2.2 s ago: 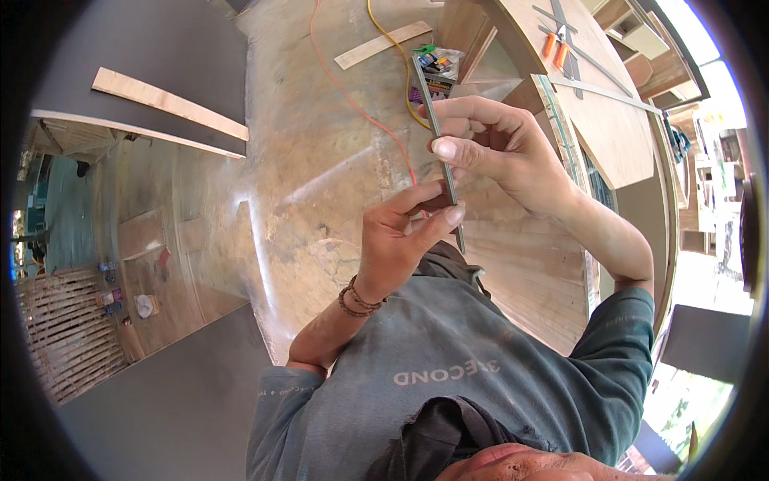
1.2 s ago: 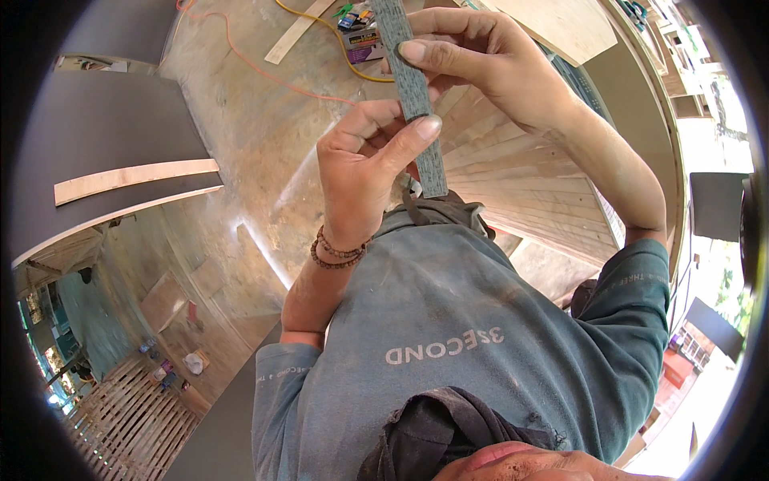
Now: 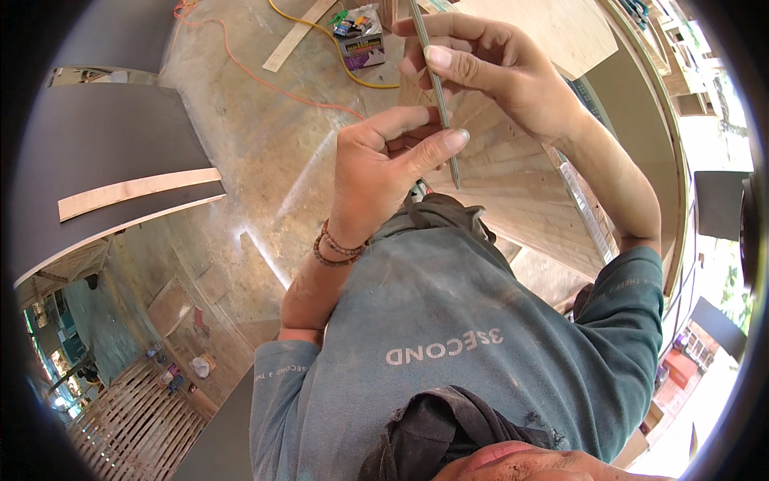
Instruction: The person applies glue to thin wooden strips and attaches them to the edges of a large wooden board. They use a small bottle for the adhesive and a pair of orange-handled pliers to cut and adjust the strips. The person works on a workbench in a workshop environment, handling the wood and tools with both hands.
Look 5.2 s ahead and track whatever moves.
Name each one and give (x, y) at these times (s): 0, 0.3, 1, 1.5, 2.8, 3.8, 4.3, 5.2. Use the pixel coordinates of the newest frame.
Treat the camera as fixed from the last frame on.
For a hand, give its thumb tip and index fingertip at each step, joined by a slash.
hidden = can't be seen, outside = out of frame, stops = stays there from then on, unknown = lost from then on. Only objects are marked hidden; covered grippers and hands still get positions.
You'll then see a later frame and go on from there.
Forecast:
short grey-beige stack of laminate strips: (436, 84) (435, 67) (439, 98) (466, 102) (539, 58) (566, 95) (564, 101) (613, 131)
left hand: (460, 136)/(447, 120) (449, 136)/(442, 115) (422, 72)/(385, 8) (455, 73)/(426, 13) (523, 32)/outside (528, 38)/(528, 22) (525, 51)/(529, 35) (594, 104)/(599, 90)
right hand: (431, 52)/(398, 33) (434, 60)/(409, 38) (436, 108)/(412, 77) (464, 100)/(435, 81) (547, 65)/(540, 43) (609, 82)/(602, 79) (538, 83)/(544, 69) (640, 142)/(652, 117)

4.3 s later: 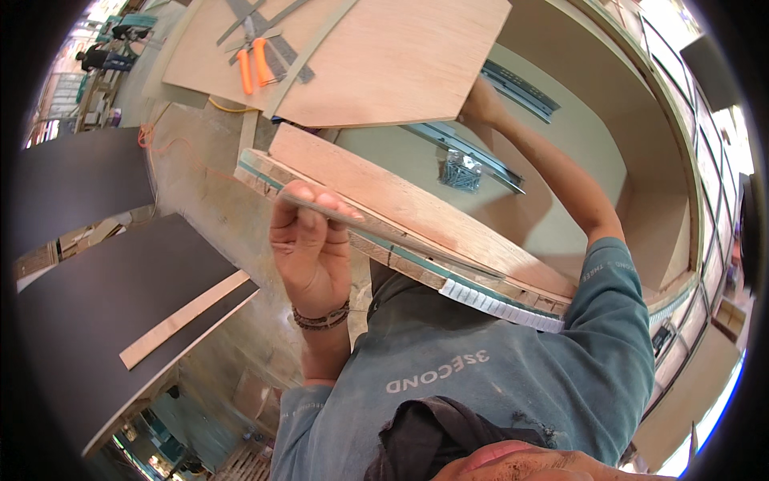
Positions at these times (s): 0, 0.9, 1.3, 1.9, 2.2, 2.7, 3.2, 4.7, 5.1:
short grey-beige stack of laminate strips: (392, 233) (458, 262) (478, 256) (463, 246) (457, 247) (429, 221) (418, 240) (354, 184) (368, 179)
small white glue bottle: hidden (520, 217) (517, 225) (504, 210) (503, 211) (592, 173) (625, 254) (577, 218) (575, 237)
left hand: (307, 220)/(301, 192) (415, 236)/(418, 204) (442, 231)/(442, 191) (432, 222)/(426, 183) (430, 224)/(426, 185) (373, 204)/(364, 174) (351, 230)/(350, 205) (446, 219)/(448, 198) (455, 226)/(455, 204)
right hand: (452, 96)/(451, 74) (528, 237)/(533, 194) (541, 243)/(536, 203) (538, 231)/(511, 191) (539, 232)/(511, 189) (596, 218)/(590, 134) (539, 267)/(603, 249) (513, 266)/(550, 220) (558, 273)/(554, 231)

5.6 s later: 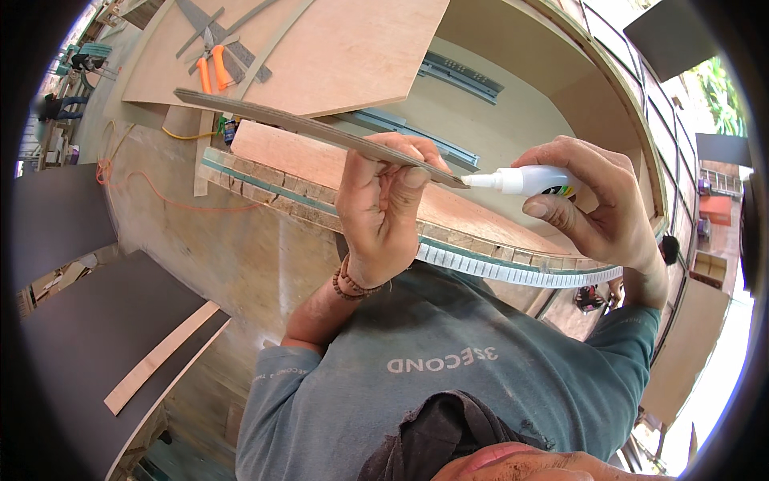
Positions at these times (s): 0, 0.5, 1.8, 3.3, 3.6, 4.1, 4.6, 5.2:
short grey-beige stack of laminate strips: (322, 132) (321, 131) (352, 103) (565, 41) (540, 22) (412, 19) (317, 36) hidden
small white glue bottle: (531, 182) (529, 180) (539, 136) (621, 118) (602, 90) (497, 39) hidden hidden
large plywood board with end lip: (291, 46) (291, 46) (291, 46) (283, 19) (287, 3) (237, 19) (234, 29) (236, 27)
left hand: (419, 171)/(414, 149) (422, 172)/(415, 148) (416, 139)/(417, 122) (412, 91)/(407, 62) (404, 56)/(406, 39) outside outside outside
right hand: (525, 220)/(524, 168) (520, 223)/(520, 166) (472, 183)/(485, 121) (584, 108)/(600, 115) (562, 83)/(576, 89) (462, 53)/(477, 51) (364, 1)/outside outside

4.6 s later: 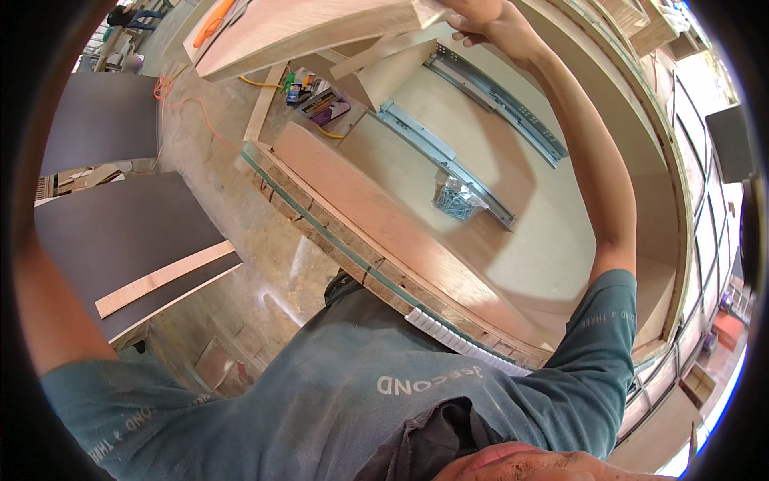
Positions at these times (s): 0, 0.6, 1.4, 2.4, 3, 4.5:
small white glue bottle: hidden hidden hidden hidden (417, 135) (397, 175)
large plywood board with end lip: (294, 26) (302, 21) (306, 12) (311, 20) hidden hidden
right hand: (450, 22)/(449, 17) (411, 1)/outside (409, 3)/outside outside (413, 144)/(415, 134) (410, 23)/(398, 8)

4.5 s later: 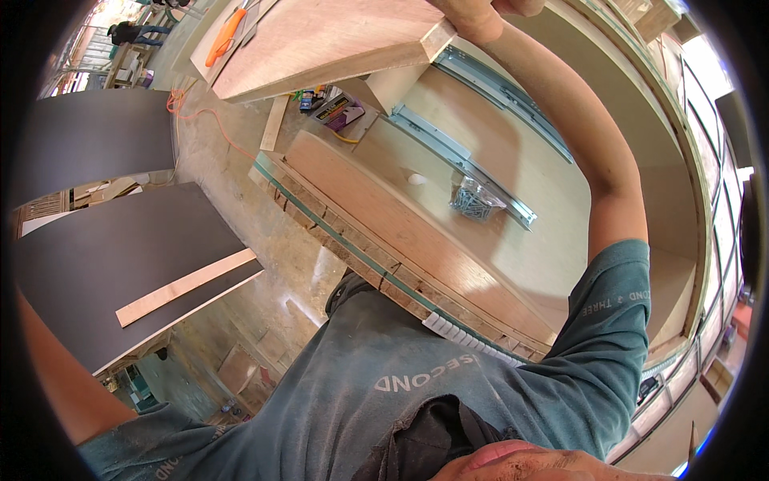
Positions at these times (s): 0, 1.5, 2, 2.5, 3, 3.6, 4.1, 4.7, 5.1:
large plywood board with end lip: hidden (352, 12) (358, 22) (361, 33) (341, 31) (329, 31) (327, 28) (343, 41) (342, 44)
long beige edging strip: hidden outside outside outside outside outside outside (386, 20) (373, 24)
right hand: (413, 24)/(400, 9) (505, 154)/(492, 135) (510, 129)/(492, 114) (522, 119)/(501, 107) (510, 101)/(495, 108) (527, 120)/(515, 119) (526, 115)/(534, 138) outside/(425, 10) outside

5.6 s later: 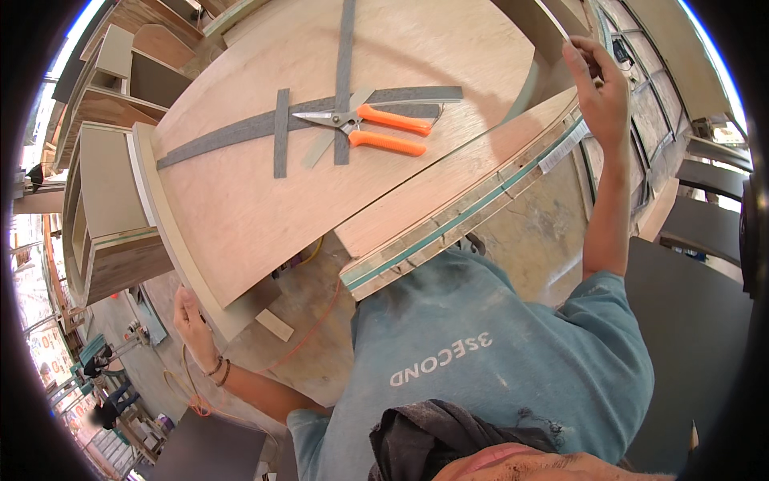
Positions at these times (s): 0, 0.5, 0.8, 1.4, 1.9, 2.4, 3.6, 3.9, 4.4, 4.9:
long beige edging strip: (550, 17) (533, 62) (518, 81) (564, 150) (564, 157) (569, 137) (552, 112) (581, 66) (603, 27) (588, 36)
left hand: (181, 293)/(184, 283) (176, 300)/(189, 280) (177, 305)/(195, 279) (186, 313)/(199, 280) (191, 312)/(201, 279) (194, 300)/(181, 277) (275, 50)/(259, 29) (295, 26)/(278, 7) outside outside
right hand: (567, 50)/(565, 44) (547, 111)/(553, 106) (513, 141)/(525, 134) (507, 164)/(519, 152) (499, 168)/(510, 157) (497, 169)/(506, 159) (495, 171)/(504, 158) (565, 141)/(562, 138) (573, 54)/(568, 54) (559, 36)/(559, 32)

